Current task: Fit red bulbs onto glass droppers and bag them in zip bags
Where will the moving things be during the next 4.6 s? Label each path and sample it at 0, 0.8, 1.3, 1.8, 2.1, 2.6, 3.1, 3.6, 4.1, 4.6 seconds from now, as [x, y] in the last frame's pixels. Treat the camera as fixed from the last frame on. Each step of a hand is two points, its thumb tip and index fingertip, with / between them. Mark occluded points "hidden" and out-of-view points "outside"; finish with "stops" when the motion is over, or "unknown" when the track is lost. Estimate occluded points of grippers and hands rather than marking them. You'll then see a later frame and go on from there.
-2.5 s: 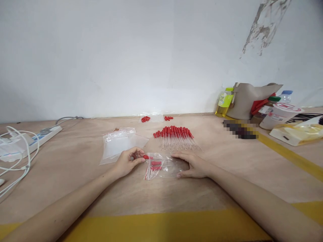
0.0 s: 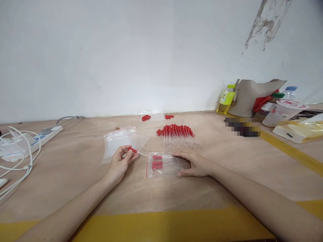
glass dropper with red bulb: [138, 153] [159, 159] hidden hidden hidden hidden hidden hidden hidden hidden
glass dropper with red bulb: hidden hidden hidden [155, 135] [133, 149] [134, 158] [151, 167] [156, 169] [162, 173] hidden
left hand: [134, 149]/[132, 147] [154, 158]/[149, 154] [155, 134]/[154, 133] [155, 123]/[155, 122] [128, 138]/[124, 133] [129, 153]/[125, 152] [144, 171]/[143, 168] [149, 169]/[148, 169] [156, 177]/[151, 173] [152, 164]/[148, 170]

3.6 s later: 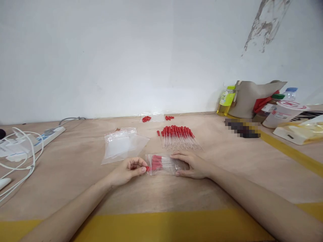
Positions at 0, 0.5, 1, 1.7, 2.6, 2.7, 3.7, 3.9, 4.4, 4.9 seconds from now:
clear zip bag: [164, 165] [164, 168] [164, 169] [160, 174] [129, 142] [129, 144] [127, 139] stops
clear zip bag: hidden hidden hidden hidden hidden hidden [142, 145] [149, 173] [157, 173] [157, 173]
glass dropper with red bulb: [155, 169] [162, 174] hidden hidden hidden hidden hidden hidden hidden hidden
left hand: [149, 169]/[148, 169] [155, 177]/[150, 173] [152, 165]/[148, 171] [151, 173]/[146, 167] [124, 132]/[121, 133] [125, 134]/[122, 135] [147, 151]/[149, 151] [148, 183]/[158, 172] [145, 185]/[155, 169] unknown
right hand: [179, 176]/[171, 158] [179, 177]/[171, 158] [179, 181]/[170, 160] [178, 182]/[168, 161] [179, 183]/[169, 161] [179, 183]/[169, 161] [179, 181]/[170, 159] [175, 152]/[173, 149] unknown

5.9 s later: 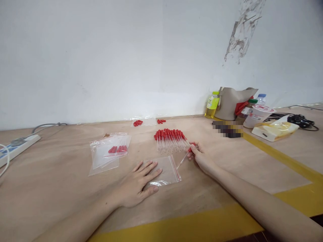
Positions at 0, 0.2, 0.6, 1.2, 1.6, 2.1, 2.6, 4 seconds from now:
glass dropper with red bulb: [184, 158] [180, 159] [173, 166] [167, 169] [164, 170] [165, 173] stops
glass dropper with red bulb: hidden hidden hidden hidden hidden hidden [163, 133] [170, 168]
right hand: [191, 144]/[191, 144] [187, 146]/[189, 147] [181, 168]/[182, 162] [177, 168]/[177, 165] [176, 163]/[176, 165] [166, 132]/[166, 133] [162, 129]/[162, 131] [179, 166]/[179, 163]

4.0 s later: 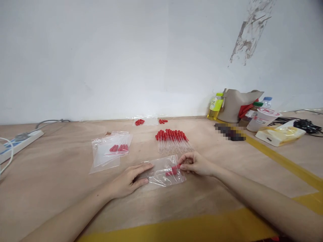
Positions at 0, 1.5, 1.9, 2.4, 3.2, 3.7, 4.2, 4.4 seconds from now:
glass dropper with red bulb: hidden hidden [185, 141] [194, 154] [187, 159] [173, 168] [165, 167] [165, 167]
left hand: [148, 180]/[155, 165] [147, 177]/[156, 168] [148, 179]/[157, 171] [148, 177]/[157, 172] [149, 178]/[158, 168] unknown
right hand: [180, 167]/[180, 165] [182, 132]/[182, 131] [182, 129]/[183, 131] [200, 139]/[203, 143] [195, 146]/[196, 149] [180, 166]/[182, 162] [183, 154]/[186, 153] [187, 140]/[189, 140]

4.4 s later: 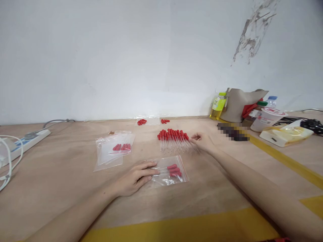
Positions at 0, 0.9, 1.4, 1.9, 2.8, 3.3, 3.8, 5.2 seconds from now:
glass dropper with red bulb: hidden [197, 141] [190, 152] [176, 163] [166, 165] [166, 165] [166, 165] hidden
glass dropper with red bulb: hidden hidden [210, 143] [210, 143] [208, 143] [199, 144] [192, 153] [169, 168]
left hand: [150, 177]/[160, 172] [151, 177]/[159, 169] [150, 177]/[159, 168] [151, 177]/[159, 167] [151, 177]/[160, 170] [150, 177]/[161, 168] [150, 177]/[161, 170] [150, 177]/[160, 164]
right hand: [189, 140]/[191, 140] [198, 128]/[199, 130] [197, 143]/[200, 143] [180, 160]/[185, 161] [202, 141]/[205, 137] [203, 134]/[201, 135] [197, 144]/[199, 143] [181, 161]/[180, 159]

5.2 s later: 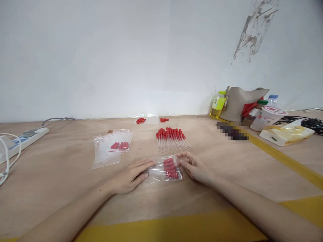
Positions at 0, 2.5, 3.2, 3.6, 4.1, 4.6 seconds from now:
clear zip bag: [165, 169] [146, 140] stops
clear zip bag: hidden [107, 144] [151, 178] [157, 176] [163, 175] [163, 175]
glass dropper with red bulb: hidden hidden hidden hidden [167, 134] [189, 141]
left hand: [147, 175]/[157, 163] [105, 148]/[94, 141] [143, 167]/[148, 162] [157, 195]/[169, 180] [148, 185]/[158, 178] [150, 187]/[160, 177]
right hand: [179, 160]/[178, 158] [165, 162]/[169, 155] [180, 149]/[180, 148] [174, 131]/[173, 133] [166, 128]/[167, 129] [194, 127]/[196, 133]

